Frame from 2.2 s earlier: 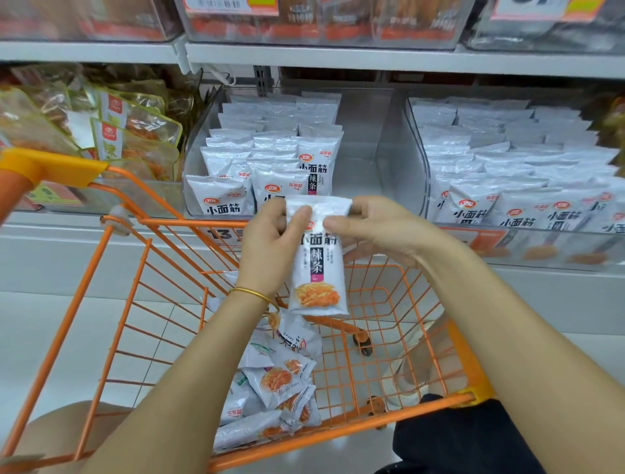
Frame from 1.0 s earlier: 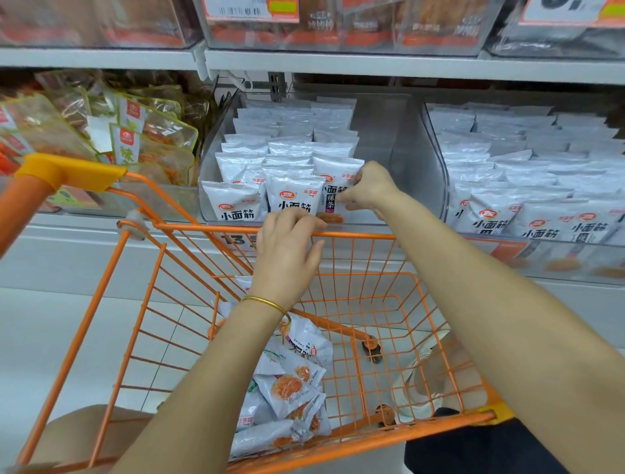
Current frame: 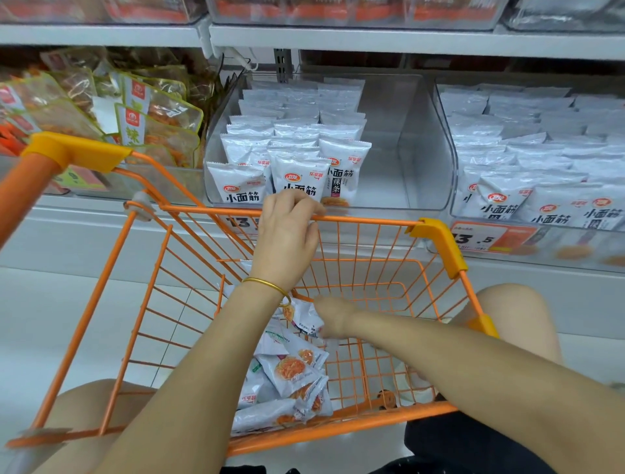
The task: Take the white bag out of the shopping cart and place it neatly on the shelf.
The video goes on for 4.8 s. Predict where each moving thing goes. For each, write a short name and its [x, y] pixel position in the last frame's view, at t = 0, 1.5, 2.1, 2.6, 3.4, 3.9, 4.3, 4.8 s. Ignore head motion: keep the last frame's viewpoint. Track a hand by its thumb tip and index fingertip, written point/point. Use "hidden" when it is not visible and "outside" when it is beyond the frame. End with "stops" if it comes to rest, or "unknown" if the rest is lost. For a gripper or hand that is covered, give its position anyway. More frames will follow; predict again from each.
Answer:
white snack bag: [307, 318] [379, 136] [340, 177] stops
white snack bag: hidden hidden hidden hidden [338, 287] [346, 251] [371, 134] [337, 189]
left hand: [306, 224]/[318, 212] [330, 217]/[326, 189] [332, 228]/[325, 198] [309, 220]/[322, 204] [333, 201]/[337, 210] [325, 192]/[329, 201] [312, 215]/[318, 207] [299, 214]/[314, 209]
right hand: [318, 334]/[319, 311] [384, 141]/[385, 131] [343, 189]/[356, 181] [311, 291]/[320, 287] [351, 252]/[352, 261] [341, 258]/[336, 244] [362, 147]/[370, 129] [338, 203]/[347, 184]

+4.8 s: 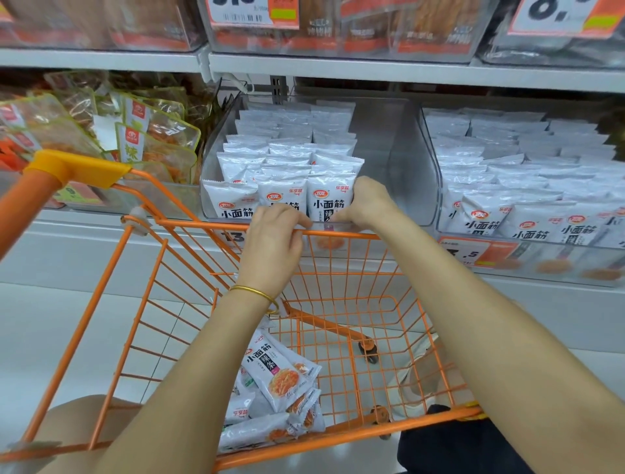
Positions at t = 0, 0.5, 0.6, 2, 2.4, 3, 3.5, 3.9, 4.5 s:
white snack bag: hidden [267, 296] [269, 296] [338, 196] [334, 207] [327, 210] stops
white snack bag: [272, 369] [272, 369] [272, 369] [272, 369] [272, 369] [272, 369] [272, 369] [272, 369] [339, 276]
left hand: [293, 229]/[308, 224] [233, 288]/[236, 289] [236, 287]/[239, 273] [301, 234]/[303, 215] [301, 235]/[303, 215] [291, 240]/[294, 232] [265, 253]/[275, 248] [277, 256]/[281, 252] [321, 222]/[320, 229]
right hand: [331, 219]/[340, 200] [293, 269]/[291, 263] [295, 285]/[289, 283] [340, 202]/[345, 196] [333, 219]/[342, 213] [345, 206]/[347, 198] [249, 345]/[259, 304] [276, 298]/[270, 298] [331, 266]/[324, 254]

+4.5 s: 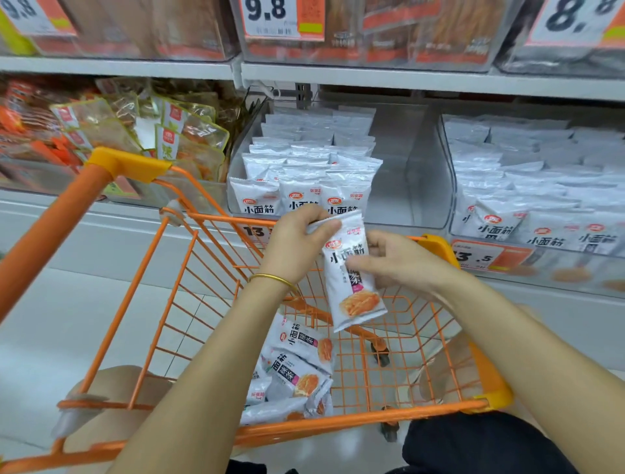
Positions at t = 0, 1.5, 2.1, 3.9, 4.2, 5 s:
white snack bag: [350, 270] [387, 136] [386, 142] hidden hidden hidden
white snack bag: [303, 341] [303, 341] [303, 335] [391, 142] [387, 140] [385, 146]
left hand: [336, 220]/[334, 226] [359, 179]/[353, 165] [309, 235]/[312, 228] [359, 201]/[354, 168] [358, 201]/[353, 167] [310, 235]/[318, 204]
right hand: [343, 262]/[337, 250] [388, 154]/[403, 145] [308, 339]/[312, 317] [387, 159]/[406, 149] [378, 163]/[388, 157] [323, 284]/[320, 286]

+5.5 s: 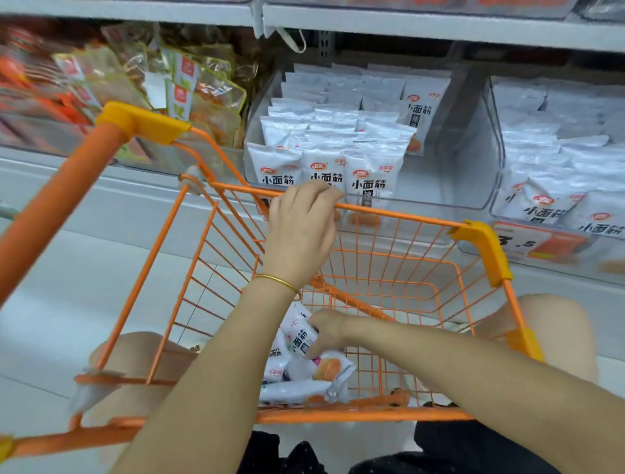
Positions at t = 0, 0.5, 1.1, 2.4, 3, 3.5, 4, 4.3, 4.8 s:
white snack bag: [312, 344] [410, 246] [426, 114] [424, 122] [424, 122] [424, 122] hidden hidden hidden
white snack bag: [320, 331] [320, 331] [320, 331] [320, 331] [316, 332] [375, 275] [462, 116] [426, 121] [414, 126]
left hand: [326, 210]/[337, 193] [400, 202]/[398, 179] [404, 167]/[396, 142] [332, 232]/[352, 209] [342, 250]/[356, 242] [363, 230]/[352, 230] [412, 121]/[395, 104] [405, 168]/[400, 148] [389, 177]/[397, 135]
right hand: [304, 359]/[316, 341] [404, 253]/[393, 233] [432, 127]/[447, 113] [324, 331]/[331, 317] [309, 337]/[321, 329] [378, 281]/[368, 265] [457, 142]/[475, 122] [427, 137]/[444, 122] [423, 136]/[435, 128]

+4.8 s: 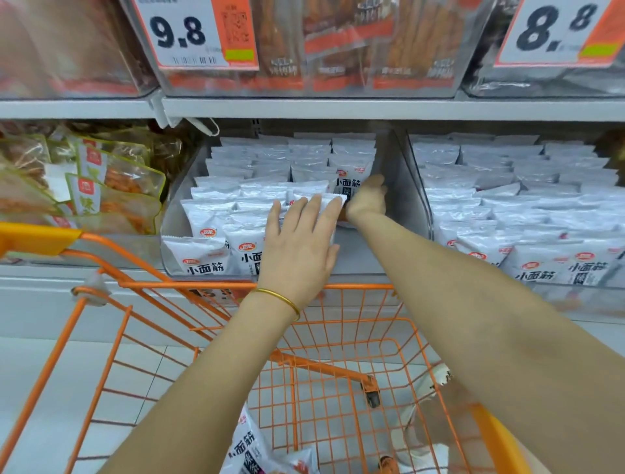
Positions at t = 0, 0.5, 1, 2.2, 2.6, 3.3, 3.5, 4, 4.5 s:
white snack bag: [349, 186] [347, 205] [347, 205] hidden hidden hidden hidden hidden hidden
white snack bag: outside outside outside [362, 197] [354, 196] [355, 208] stops
white snack bag: [249, 452] [249, 452] [249, 452] [249, 452] [249, 452] [249, 452] [254, 460] [303, 407] [366, 281]
left hand: [328, 247]/[328, 204] [271, 298]/[281, 269] [274, 312]/[283, 297] [332, 243]/[331, 203] [330, 246]/[328, 212] [253, 318]/[271, 301] [260, 318]/[279, 304] [295, 323]/[291, 315] [347, 237]/[335, 221]
right hand: [359, 194]/[369, 185] [312, 324]/[300, 316] outside [362, 210]/[377, 195] [355, 214]/[373, 191] [265, 421]/[270, 404] [250, 454]/[262, 441] [306, 401]/[291, 384] [367, 297]/[361, 276]

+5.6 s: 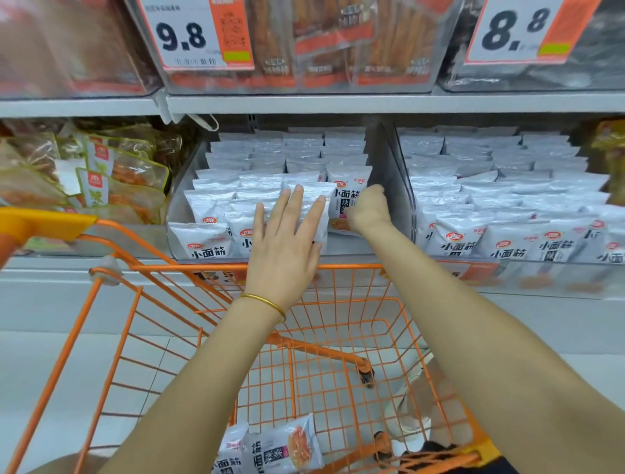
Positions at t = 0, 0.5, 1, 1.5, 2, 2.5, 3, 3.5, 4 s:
white snack bag: [229, 454] [229, 454] [251, 440] [318, 353] [332, 349] [337, 347] [339, 337] [359, 267] [350, 203]
left hand: [314, 241]/[317, 197] [259, 302]/[274, 287] [277, 313]/[277, 321] [315, 318]/[312, 311] [326, 317]/[318, 304] [329, 310]/[327, 309] [325, 303]/[330, 302] [327, 240]/[321, 224] [326, 255]/[327, 225]
right hand: [349, 212]/[366, 197] [263, 404]/[258, 376] [261, 401]/[261, 405] [329, 295]/[334, 304] [335, 291]/[338, 292] [340, 286]/[342, 288] [341, 281]/[347, 294] [353, 271]/[357, 262] [347, 215]/[364, 198]

